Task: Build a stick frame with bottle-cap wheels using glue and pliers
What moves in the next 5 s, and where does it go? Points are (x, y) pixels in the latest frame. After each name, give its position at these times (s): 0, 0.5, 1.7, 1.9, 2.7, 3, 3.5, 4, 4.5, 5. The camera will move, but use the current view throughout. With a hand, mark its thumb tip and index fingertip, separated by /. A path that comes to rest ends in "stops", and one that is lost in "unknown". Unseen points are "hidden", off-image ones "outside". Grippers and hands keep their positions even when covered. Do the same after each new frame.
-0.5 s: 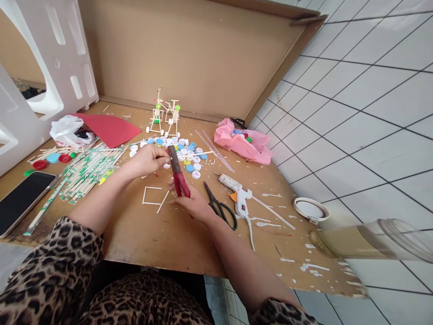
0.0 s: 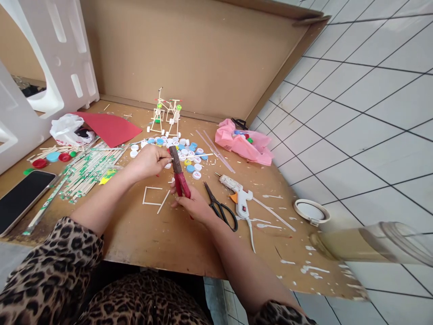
red-handled pliers: (179, 172) (179, 174) (194, 165) (195, 165) (212, 156) (214, 157) (206, 161) (188, 169) (183, 168) (177, 173)
thin wooden stick: (188, 157) (167, 161) (155, 167) (160, 182) (163, 191) (157, 179) (153, 162) (159, 168) (153, 160) (151, 160)
thin wooden stick: (164, 202) (164, 202) (164, 202) (164, 202) (161, 201) (161, 189) (165, 171) (175, 174) (167, 168) (164, 168)
left hand: (168, 159)/(166, 168) (171, 163)/(172, 169) (171, 174)/(156, 175) (167, 191)/(157, 192) (162, 197)/(158, 198) (164, 188)/(157, 189) (168, 169)/(159, 167) (179, 177)/(171, 171) (170, 168)/(167, 164) (166, 170)/(166, 164)
right hand: (175, 199)/(170, 180) (174, 197)/(171, 184) (182, 189)/(178, 169) (183, 188)/(180, 168) (203, 182)/(193, 160) (204, 181)/(195, 163) (193, 181)/(190, 166) (174, 189)/(175, 175) (181, 199)/(170, 177) (178, 200)/(168, 174)

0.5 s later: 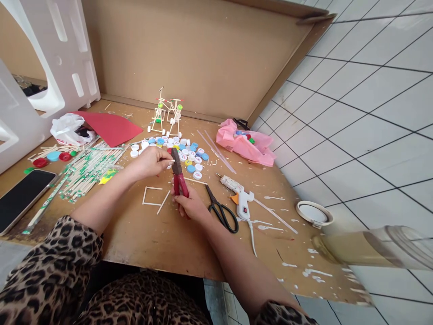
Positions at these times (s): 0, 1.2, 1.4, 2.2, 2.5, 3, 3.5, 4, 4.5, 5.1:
red-handled pliers: (179, 174) (194, 165) (195, 165) (213, 156) (214, 157) (206, 161) (188, 169) (183, 169) (177, 173) (174, 175)
thin wooden stick: (167, 161) (154, 167) (160, 182) (163, 191) (157, 179) (152, 162) (158, 168) (152, 160) stops
thin wooden stick: (164, 202) (164, 202) (164, 202) (161, 202) (160, 190) (165, 171) (174, 174) (166, 168) (163, 169) (161, 169)
left hand: (171, 163)/(172, 169) (171, 174)/(156, 175) (167, 191)/(157, 192) (161, 197)/(158, 198) (164, 188)/(157, 189) (168, 169)/(159, 167) (178, 177)/(171, 171) (169, 168)/(167, 164) (165, 170)/(166, 165) (165, 169)/(165, 167)
right hand: (174, 197)/(171, 184) (181, 189)/(177, 169) (183, 188)/(180, 169) (202, 182)/(193, 161) (204, 182)/(195, 163) (193, 181)/(190, 166) (174, 189)/(175, 175) (181, 199)/(170, 177) (177, 201)/(167, 174) (178, 202)/(165, 180)

